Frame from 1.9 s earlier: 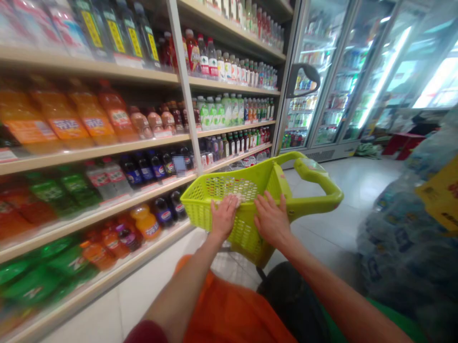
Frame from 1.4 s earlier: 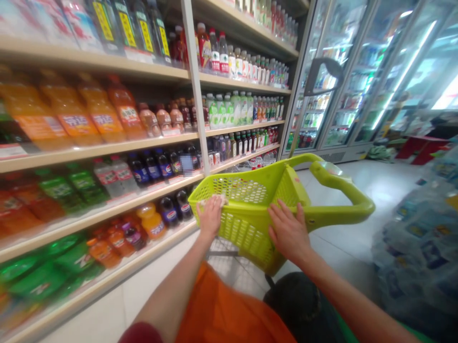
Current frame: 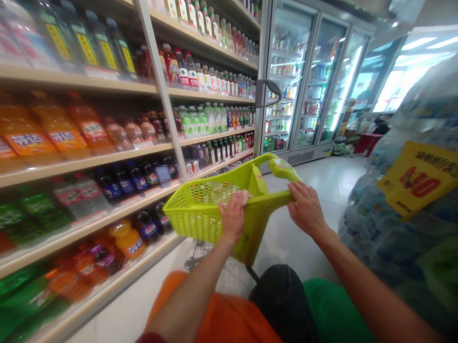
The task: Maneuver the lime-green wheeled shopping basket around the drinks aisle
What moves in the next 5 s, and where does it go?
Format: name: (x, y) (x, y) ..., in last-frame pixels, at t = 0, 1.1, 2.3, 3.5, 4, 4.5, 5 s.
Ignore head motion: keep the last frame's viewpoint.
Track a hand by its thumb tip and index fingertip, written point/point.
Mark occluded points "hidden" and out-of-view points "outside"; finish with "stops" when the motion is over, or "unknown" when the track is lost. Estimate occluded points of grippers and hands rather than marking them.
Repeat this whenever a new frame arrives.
lime-green wheeled shopping basket: (228, 205) (219, 206) (219, 206) (219, 208) (218, 209) stops
crumpled whitish cleaning cloth: (240, 198) (253, 216) (254, 223) (250, 222) (247, 218) (238, 228) (256, 198)
left hand: (241, 206)/(244, 194) (250, 223)/(244, 209) (237, 224)/(235, 214) (238, 250)/(239, 229) (232, 244)/(231, 222) (241, 237)/(240, 241) (234, 242)/(234, 222)
right hand: (291, 198)/(287, 183) (261, 221)/(265, 201) (257, 229)/(252, 215) (250, 241)/(237, 233) (253, 231)/(242, 219) (240, 249)/(233, 229) (260, 212)/(250, 200)

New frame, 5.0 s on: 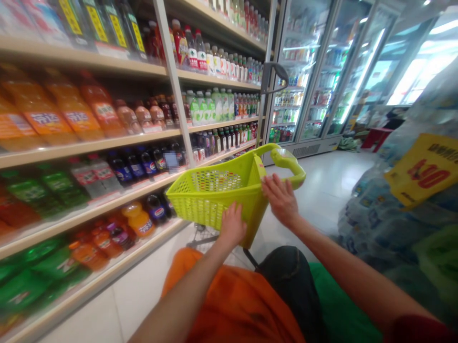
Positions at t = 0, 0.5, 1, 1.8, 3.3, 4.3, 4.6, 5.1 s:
crumpled whitish cleaning cloth: (266, 181) hidden hidden (206, 195) hidden hidden hidden hidden
left hand: (243, 222)/(242, 205) (228, 225)/(230, 206) (220, 229)/(221, 210) (197, 224)/(198, 206) (175, 234)/(173, 216) (195, 231)/(196, 210) (200, 231)/(201, 211) (215, 231)/(215, 211)
right hand: (269, 194)/(261, 182) (252, 201)/(243, 192) (238, 212)/(228, 206) (208, 209)/(199, 202) (188, 221)/(182, 217) (207, 214)/(200, 207) (214, 217)/(205, 210) (227, 222)/(219, 216)

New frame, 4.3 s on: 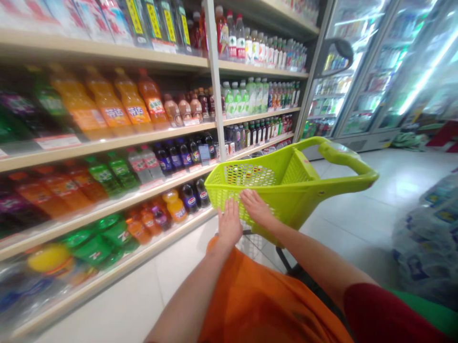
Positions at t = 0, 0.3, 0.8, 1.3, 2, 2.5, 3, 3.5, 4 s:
crumpled whitish cleaning cloth: hidden hidden hidden hidden (318, 192) (305, 207) hidden hidden hidden
left hand: (236, 222)/(237, 202) (241, 222)/(241, 203) (257, 225)/(257, 205) (275, 226)/(276, 205) (291, 224)/(292, 201) (292, 227)/(294, 206) (276, 225)/(278, 203) (263, 217)/(264, 196) (281, 208)/(276, 184)
right hand: (247, 207)/(239, 200) (255, 210)/(246, 203) (269, 218)/(260, 210) (288, 219)/(278, 211) (329, 210)/(316, 197) (319, 221)/(301, 211) (289, 213)/(279, 205) (275, 207)/(266, 202) (318, 187)/(310, 174)

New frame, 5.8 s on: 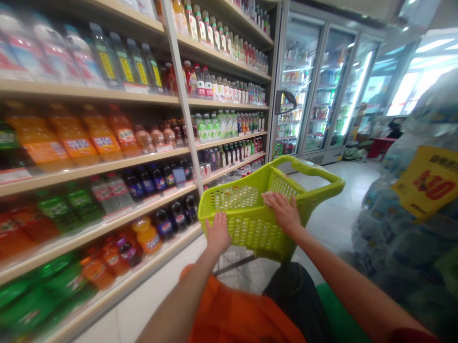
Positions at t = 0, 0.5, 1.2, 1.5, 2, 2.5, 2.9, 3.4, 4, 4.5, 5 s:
lime-green wheeled shopping basket: (259, 208) (262, 209) (264, 205) (263, 204) (264, 204) (265, 203) (264, 204) (265, 204) (263, 204) (254, 200) (247, 200)
crumpled whitish cleaning cloth: (268, 198) (257, 204) (249, 207) (254, 202) (239, 212) (236, 212) (233, 213) (231, 212) (218, 219) (224, 225) (223, 222)
left hand: (226, 234)/(225, 213) (215, 236)/(213, 216) (217, 242)/(216, 220) (215, 240)/(214, 219) (239, 222)/(239, 207) (236, 216)/(235, 208) (230, 220)/(233, 209) (227, 219)/(231, 210) (216, 224)/(219, 217) (219, 233)/(224, 223) (220, 228)/(226, 221)
right hand: (276, 206)/(267, 198) (265, 214)/(254, 204) (254, 216)/(247, 206) (261, 212)/(252, 202) (246, 226)/(240, 205) (258, 222)/(249, 211) (256, 223)/(250, 210) (256, 224)/(251, 211) (261, 226)/(253, 212) (254, 222)/(249, 211) (252, 225)/(249, 217)

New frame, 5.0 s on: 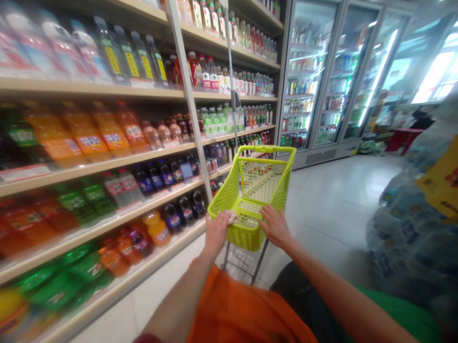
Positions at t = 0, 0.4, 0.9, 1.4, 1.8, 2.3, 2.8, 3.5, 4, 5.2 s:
lime-green wheeled shopping basket: (254, 195) (249, 196) (244, 196) (244, 195) (244, 194) (242, 194) (242, 194) (247, 192) (248, 192) (246, 188)
crumpled whitish cleaning cloth: (230, 217) (221, 217) (220, 218) (218, 216) (231, 219) (231, 218) (215, 215) (235, 217) (236, 217) (228, 227)
left hand: (227, 223)/(233, 216) (215, 224)/(222, 215) (215, 226)/(221, 216) (213, 224)/(219, 214) (228, 226)/(234, 216) (227, 226)/(233, 216) (213, 224)/(218, 213) (230, 224)/(237, 214) (230, 225)/(237, 215) (223, 228)/(225, 224)
right hand: (260, 220)/(257, 212) (260, 228)/(257, 218) (256, 227)/(256, 214) (253, 226)/(250, 212) (254, 221)/(252, 208) (255, 221)/(253, 208) (252, 228)/(249, 217) (260, 224)/(259, 212) (262, 223)/(260, 211) (265, 214)/(267, 204)

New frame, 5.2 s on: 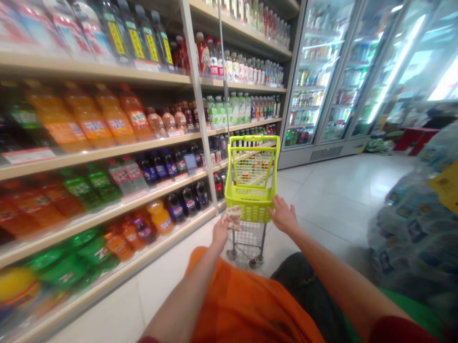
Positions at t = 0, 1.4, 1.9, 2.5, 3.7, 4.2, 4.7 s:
crumpled whitish cleaning cloth: (233, 218) (229, 244) (228, 230) (225, 227) (255, 203) hidden hidden
left hand: (228, 219)/(230, 216) (233, 226)/(232, 231) (226, 223)/(227, 222) (223, 229)/(224, 227) (237, 232)/(238, 219) (247, 232)/(249, 218) (245, 233)/(246, 218)
right hand: (271, 208)/(273, 198) (231, 247)/(223, 228) (230, 225)/(222, 218) (229, 223)/(221, 220) (250, 216)/(243, 210) (262, 220)/(255, 214) (260, 223)/(253, 220)

